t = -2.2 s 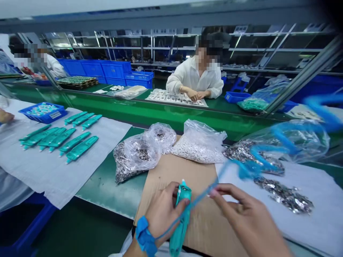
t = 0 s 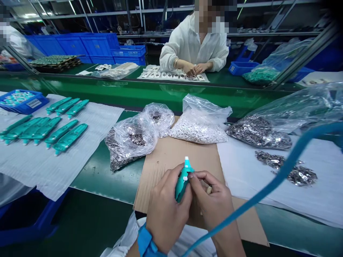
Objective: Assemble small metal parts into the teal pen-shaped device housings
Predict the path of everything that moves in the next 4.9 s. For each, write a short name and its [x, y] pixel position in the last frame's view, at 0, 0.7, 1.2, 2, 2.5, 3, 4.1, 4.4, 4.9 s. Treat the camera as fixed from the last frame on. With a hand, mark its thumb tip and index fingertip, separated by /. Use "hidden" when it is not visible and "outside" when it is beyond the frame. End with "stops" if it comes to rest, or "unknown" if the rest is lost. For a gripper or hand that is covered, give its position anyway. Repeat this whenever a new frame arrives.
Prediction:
teal pen-shaped housing: [182, 183] [181, 183] [183, 183] [193, 191] [180, 184] [179, 204] [183, 197] [178, 188] [172, 184]
thin wooden stick: [208, 191] [210, 195] [200, 219] hidden hidden [216, 211] [220, 191] hidden hidden
small white plastic button: [190, 175] [189, 179] [191, 179] [191, 178] [191, 178] [189, 189] [191, 175] hidden hidden
left hand: [188, 180]/[189, 166] [188, 182]/[190, 170] [187, 182]/[191, 169] [189, 190]/[196, 175] [191, 180]/[189, 168] [188, 184]/[196, 177] [189, 183]/[182, 162] [179, 176]/[170, 155] [164, 177]/[170, 163]
right hand: [189, 172]/[189, 183] [190, 176]/[187, 185] [191, 175]/[187, 180] [199, 174]/[196, 186] [195, 178]/[186, 179] [190, 188]/[186, 189] [197, 174]/[196, 174] [268, 170]/[264, 166] [278, 169]/[275, 171]

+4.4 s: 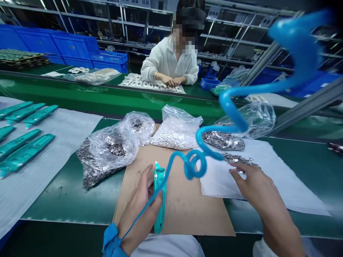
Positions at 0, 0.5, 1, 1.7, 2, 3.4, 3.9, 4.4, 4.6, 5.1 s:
left hand: [160, 185]/[152, 164] [146, 189]/[151, 173] [152, 202]/[163, 196] [161, 208]/[160, 198] [162, 210]/[161, 199] [161, 208]/[162, 199] [161, 208]/[161, 199] [161, 209]/[161, 200] [161, 210]/[160, 200] [160, 212]/[160, 200]
right hand: [232, 170]/[229, 166] [239, 168]/[237, 170] [180, 215]/[167, 218] [182, 216]/[174, 223] [178, 220]/[173, 226] [191, 214]/[180, 228] [191, 214]/[179, 228] [175, 213]/[181, 225] [176, 215]/[180, 228] [119, 151]/[119, 154]

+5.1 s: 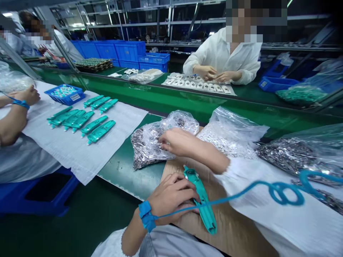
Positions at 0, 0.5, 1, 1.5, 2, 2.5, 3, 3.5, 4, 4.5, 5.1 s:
left hand: [201, 213]/[200, 201] [201, 213]/[198, 202] [190, 195]/[195, 198] [186, 195]/[198, 192] [189, 195]/[200, 195] [191, 199]/[200, 198] [192, 200]/[198, 197] [191, 199]/[197, 197] [196, 191]/[190, 184] [193, 184]/[199, 184] [198, 198]/[201, 196]
right hand: [165, 143]/[163, 145] [164, 146]/[163, 147] [166, 146]/[164, 145] [195, 156]/[197, 159] [165, 146]/[163, 146] [165, 139]/[165, 141] [164, 148]/[161, 148] [164, 139]/[162, 141] [192, 175]/[193, 180] [199, 184]/[198, 188] [210, 200]/[211, 207]

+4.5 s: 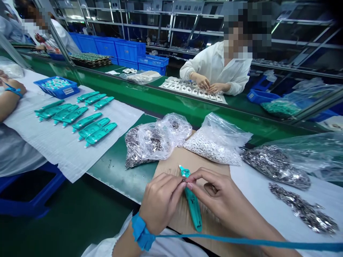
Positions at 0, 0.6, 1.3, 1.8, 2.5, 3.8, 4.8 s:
left hand: [183, 183]/[188, 184] [186, 197]/[189, 196] [189, 199]/[188, 195] [188, 200]/[188, 197] [178, 195]/[186, 198] [178, 195]/[185, 198] [187, 209]/[190, 199]
right hand: [189, 183]/[187, 187] [198, 199]/[198, 206] [195, 202]/[194, 207] [195, 201]/[194, 214] [170, 130]/[172, 128] [175, 123]/[173, 124] [206, 207]/[195, 203]

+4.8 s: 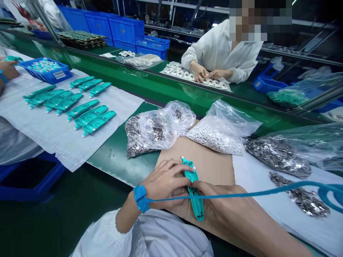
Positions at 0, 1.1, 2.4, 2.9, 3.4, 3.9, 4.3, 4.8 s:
thin wooden stick: hidden [205, 185] [208, 184] [205, 187] [231, 182] [229, 211] [225, 209] [220, 210]
left hand: [190, 196]/[192, 187] [192, 197]/[189, 190] [191, 198]/[190, 190] [194, 197]/[190, 191] [194, 205]/[191, 189] [205, 213]/[195, 188] stops
right hand: [209, 195]/[197, 191] [211, 160]/[208, 154] [214, 163]/[214, 164] [210, 165]/[207, 168] [244, 169]/[243, 173] [240, 190]/[237, 192] [237, 193]/[237, 194] [227, 196]/[235, 205]

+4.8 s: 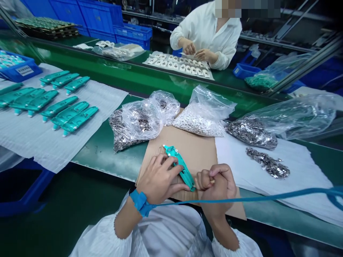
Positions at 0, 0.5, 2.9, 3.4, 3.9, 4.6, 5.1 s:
teal pen-shaped housing: [80, 120] [80, 120] [79, 119] [132, 145] [190, 173] [181, 168] [181, 170]
left hand: [191, 190]/[182, 172] [191, 190]/[181, 171] [74, 120]/[83, 117] unknown
right hand: [208, 171]/[214, 177] [213, 176]/[220, 184] [271, 88]/[265, 90] unknown

